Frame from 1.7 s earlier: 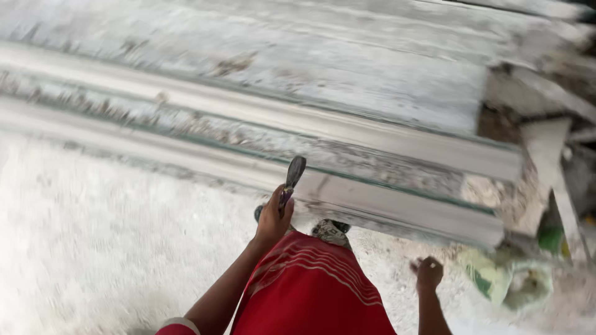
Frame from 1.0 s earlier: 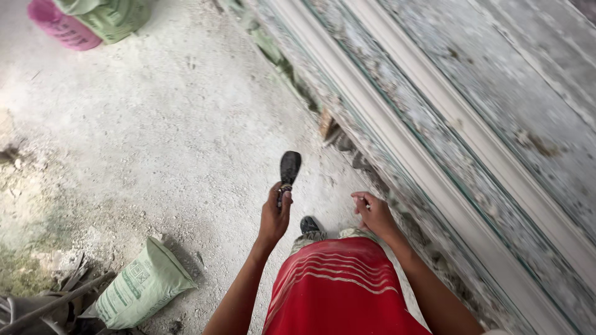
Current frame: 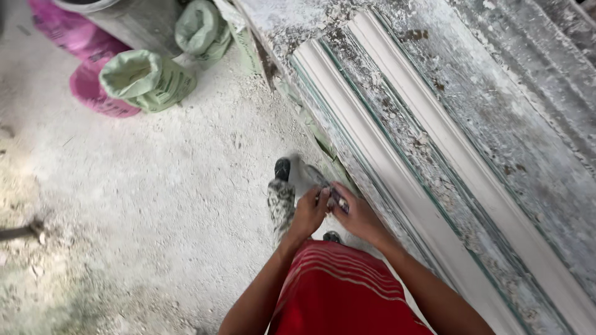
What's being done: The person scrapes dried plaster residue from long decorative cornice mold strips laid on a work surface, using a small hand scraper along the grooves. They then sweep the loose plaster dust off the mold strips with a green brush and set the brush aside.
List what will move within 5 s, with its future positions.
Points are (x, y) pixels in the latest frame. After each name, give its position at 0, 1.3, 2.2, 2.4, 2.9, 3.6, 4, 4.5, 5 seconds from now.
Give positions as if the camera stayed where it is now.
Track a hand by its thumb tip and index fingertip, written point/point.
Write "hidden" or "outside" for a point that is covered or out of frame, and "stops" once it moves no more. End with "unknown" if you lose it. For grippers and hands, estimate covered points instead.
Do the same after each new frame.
small dark metal hand scraper: (324, 188) (308, 122) (288, 118) (274, 103) (309, 114) (334, 130) (344, 155) (343, 155) (336, 159)
left hand: (327, 191)/(326, 196) (302, 128)/(306, 120) (283, 130)/(293, 139) (264, 111)/(270, 116) (294, 113)/(301, 107) (327, 119)/(336, 127) (330, 146)/(348, 152) (331, 147)/(345, 153) (322, 139)/(339, 160)
right hand: (333, 208)/(333, 184) (306, 128)/(313, 122) (277, 151)/(290, 131) (304, 177)/(318, 170) (360, 231)/(371, 238) (375, 206)/(401, 237) (371, 211)/(398, 246) (363, 214)/(382, 246) (368, 210)/(394, 244)

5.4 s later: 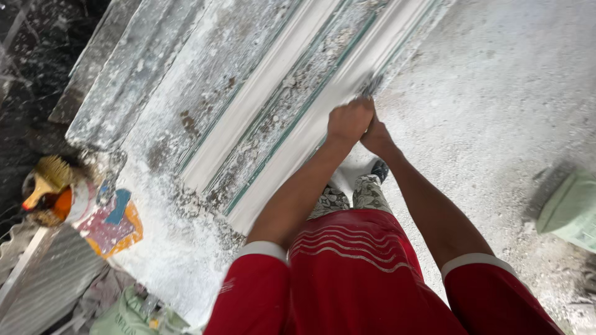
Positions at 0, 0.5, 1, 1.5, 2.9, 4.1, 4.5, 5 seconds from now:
small dark metal hand scraper: (366, 92) (327, 130) (334, 115) (334, 115) (359, 91) (376, 78) (424, 14) (368, 62)
left hand: (364, 109)/(362, 107) (322, 142)/(316, 138) (322, 121)/(330, 110) (325, 133)/(323, 124) (348, 111)/(350, 96) (361, 96)/(366, 74) (417, 30)/(419, 24) (368, 67)/(358, 70)
right hand: (352, 126)/(371, 92) (381, 112)/(383, 102) (381, 64)/(409, 29) (376, 79)/(403, 44) (382, 75)/(412, 39) (376, 76)/(400, 63) (374, 95)/(380, 70) outside

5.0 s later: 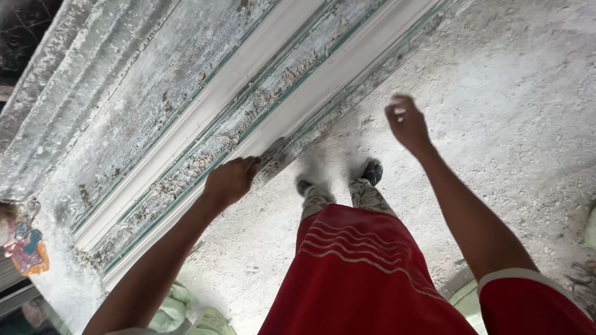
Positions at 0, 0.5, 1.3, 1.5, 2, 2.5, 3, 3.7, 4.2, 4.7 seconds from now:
small dark metal hand scraper: (265, 157) (357, 76) (404, 46) (348, 91) (445, 4) (337, 118) (348, 101) outside (413, 53) outside
left hand: (258, 166)/(258, 160) (354, 82)/(341, 86) (390, 54)/(396, 49) (334, 104)/(342, 90) (437, 17)/(438, 9) (323, 136)/(334, 115) (329, 119)/(335, 103) (460, 5)/outside (390, 73)/(401, 52) (459, 8)/outside
right hand: (382, 104)/(391, 93) (378, 89)/(402, 56) (413, 75)/(446, 46) (443, 63)/(469, 36) outside (480, 0)/outside outside outside outside/(544, 6) outside

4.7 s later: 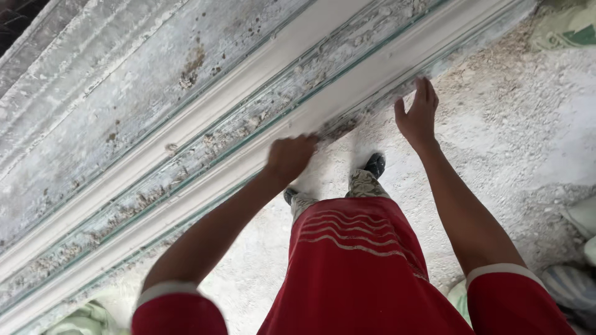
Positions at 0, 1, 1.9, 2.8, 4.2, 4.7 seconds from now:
small dark metal hand scraper: (325, 136) (317, 142) (354, 118) (353, 128) (355, 107) (385, 90)
left hand: (310, 148)/(315, 138) (307, 147)/(304, 142) (347, 123)/(334, 123) (327, 148)/(344, 125) (347, 111)/(350, 110) (364, 93)/(359, 98)
right hand: (397, 97)/(418, 72) (391, 95)/(423, 73) (395, 97)/(424, 74) (389, 106)/(417, 86) (422, 81)/(469, 47) (424, 79)/(471, 46)

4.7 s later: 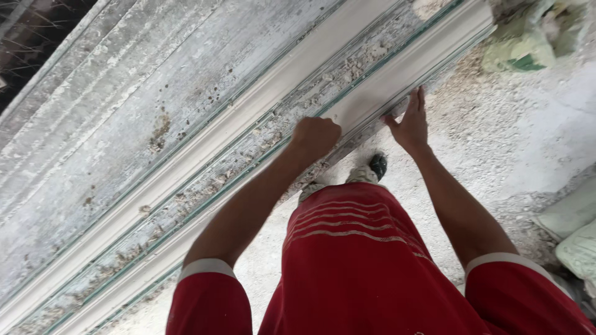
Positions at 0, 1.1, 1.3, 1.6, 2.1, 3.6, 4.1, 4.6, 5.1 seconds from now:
small dark metal hand scraper: (342, 133) (327, 147) (330, 141) (328, 144) (334, 141) (296, 185) (314, 173) (319, 170) (329, 160)
left hand: (323, 137)/(319, 141) (321, 153)/(320, 146) (321, 146)/(320, 140) (319, 154)/(319, 147) (323, 150)/(324, 142) (281, 194)/(290, 183) (295, 191)/(304, 174) (299, 189)/(309, 171) (315, 176)/(325, 157)

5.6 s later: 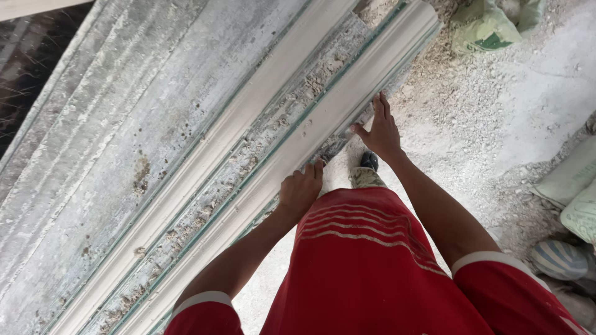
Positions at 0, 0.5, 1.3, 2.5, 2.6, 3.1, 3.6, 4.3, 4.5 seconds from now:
small dark metal hand scraper: (325, 156) (340, 140) (344, 129) (347, 117) (317, 152) (432, 40) (309, 200) (280, 248) (261, 293)
left hand: (308, 178)/(314, 160) (324, 163)/(328, 144) (337, 141)/(340, 126) (333, 132)/(339, 120) (301, 173)/(310, 150) (432, 57)/(432, 43) (328, 193)/(328, 195) (290, 255)/(286, 250) (269, 301)/(271, 294)
right hand: (350, 125)/(377, 93) (350, 130)/(374, 95) (395, 98)/(412, 82) (409, 70)/(381, 66) (405, 73)/(381, 72) (410, 67)/(387, 69) (390, 137)/(384, 139) (320, 190)/(328, 184) (284, 238)/(295, 231)

